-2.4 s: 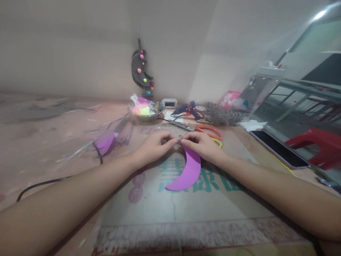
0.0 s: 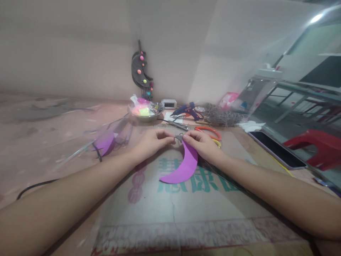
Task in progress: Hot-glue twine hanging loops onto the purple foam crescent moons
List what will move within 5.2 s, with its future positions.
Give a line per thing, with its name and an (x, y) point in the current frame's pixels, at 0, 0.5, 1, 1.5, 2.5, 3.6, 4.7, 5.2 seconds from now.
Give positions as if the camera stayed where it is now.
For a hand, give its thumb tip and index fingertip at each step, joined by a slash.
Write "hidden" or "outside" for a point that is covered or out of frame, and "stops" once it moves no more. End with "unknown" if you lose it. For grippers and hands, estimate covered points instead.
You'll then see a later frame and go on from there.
purple foam crescent moon: (188, 165) (184, 163) (184, 133) (185, 128) (177, 110) (178, 112) (193, 126) (193, 123)
length of gray twine: (179, 138) (178, 138) (166, 124) (173, 137) (238, 170) (240, 168) (237, 165) (235, 165)
left hand: (175, 139)/(174, 140) (175, 136)/(173, 140) (160, 121)/(159, 124) (172, 132)/(169, 143) (163, 123)/(162, 133) (165, 124)/(163, 135) (172, 135)/(168, 144) (172, 135)/(168, 145)
right hand: (182, 136)/(185, 143) (182, 137)/(183, 144) (189, 134)/(191, 133) (188, 138)/(188, 139) (227, 133)/(224, 135) unknown

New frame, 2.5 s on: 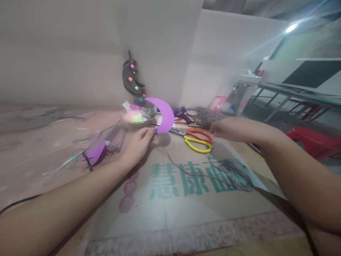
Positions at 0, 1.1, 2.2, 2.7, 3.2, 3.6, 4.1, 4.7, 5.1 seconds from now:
purple foam crescent moon: (167, 116) (169, 118) (184, 130) (183, 127) (183, 128) (175, 125) (173, 123) stops
blue hot glue gun: (181, 112) (181, 112) (181, 112) (180, 111) (188, 110) (201, 108) (184, 142) stops
length of gray twine: (226, 171) (228, 169) (226, 166) (223, 167) (222, 169) (222, 165) (162, 140) stops
left hand: (155, 129)/(154, 139) (156, 129)/(155, 140) (164, 140)/(160, 149) (164, 140)/(160, 150) (164, 140)/(161, 150) (161, 135)/(161, 145) (160, 135)/(157, 145) stops

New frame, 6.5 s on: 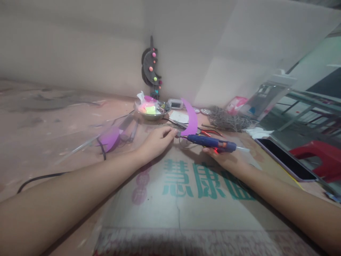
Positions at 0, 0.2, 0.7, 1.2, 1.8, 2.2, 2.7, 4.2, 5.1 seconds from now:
blue hot glue gun: (211, 142) (211, 142) (211, 142) (211, 141) (212, 141) (212, 141) (210, 144) (210, 142) (230, 122)
right hand: (201, 146)/(200, 141) (201, 147)/(201, 142) (201, 145)/(203, 142) (202, 145)/(204, 141) (201, 145)/(205, 144) (201, 146)/(203, 143) (200, 148)/(200, 140) (201, 147)/(200, 139) (220, 126)/(214, 134)

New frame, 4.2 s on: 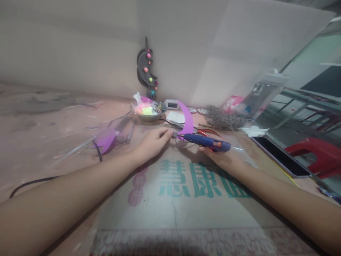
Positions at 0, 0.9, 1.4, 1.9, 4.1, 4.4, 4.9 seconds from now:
purple foam crescent moon: (189, 121) (192, 121) (197, 123) (190, 118) (190, 121) stops
blue hot glue gun: (206, 142) (230, 117) (195, 94) hidden (185, 96) (203, 81) (190, 106)
length of gray twine: (175, 136) (175, 135) (238, 174) (237, 173) (231, 169) (238, 163) (229, 166)
right hand: (197, 146)/(197, 139) (215, 126)/(209, 133) (195, 100)/(197, 103) unknown

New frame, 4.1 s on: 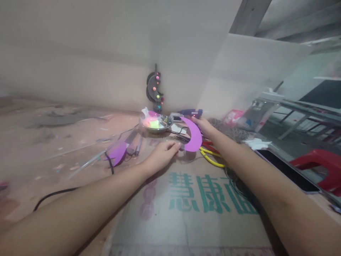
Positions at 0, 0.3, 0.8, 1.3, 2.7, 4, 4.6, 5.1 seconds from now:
purple foam crescent moon: (196, 136) (196, 137) (196, 136) (194, 132) (202, 144) (201, 141) (206, 143) (207, 143)
blue hot glue gun: (191, 114) (207, 104) (195, 122) (193, 128) stops
length of gray twine: (237, 183) (244, 178) (235, 181) (240, 180) (187, 159) (188, 161) (188, 161) (187, 156)
left hand: (181, 144)/(176, 154) (181, 144)/(176, 155) (182, 144)/(178, 155) (180, 141)/(176, 153) (186, 155)/(179, 165) (187, 157)/(181, 166) (187, 157)/(182, 165) (188, 163)/(190, 151)
right hand: (190, 118)/(188, 119) (206, 110)/(204, 113) (186, 130)/(188, 128) (203, 138)/(197, 137) (200, 150)/(197, 151) (196, 158)/(190, 156) (193, 162)/(191, 161) (194, 157)/(193, 160)

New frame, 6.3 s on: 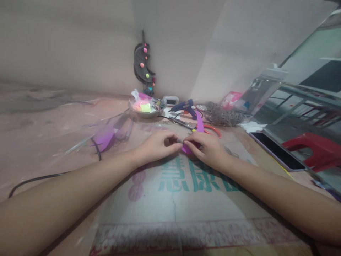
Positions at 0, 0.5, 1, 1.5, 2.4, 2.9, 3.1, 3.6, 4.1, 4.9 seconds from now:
purple foam crescent moon: (200, 127) (200, 127) (202, 141) (215, 145) (199, 112) (201, 119) (198, 119) (197, 121) (200, 118) (200, 118)
length of gray twine: (181, 142) (181, 142) (191, 138) (203, 137) (172, 127) (180, 134) stops
left hand: (182, 146)/(180, 146) (180, 146)/(181, 147) (180, 145)/(179, 146) (181, 154)/(181, 153) (177, 131)/(175, 133) (180, 135)/(178, 137) (180, 139)/(179, 140) (180, 141)/(179, 142) (179, 133)/(181, 135) (171, 128)/(173, 128)
right hand: (186, 143)/(185, 145) (189, 142)/(185, 144) (206, 131)/(203, 128) (223, 109)/(220, 112) (206, 129)/(197, 130) (189, 135)/(191, 143) (189, 136)/(191, 142) (186, 139)/(189, 146) (189, 135)/(191, 145) (189, 135)/(190, 144)

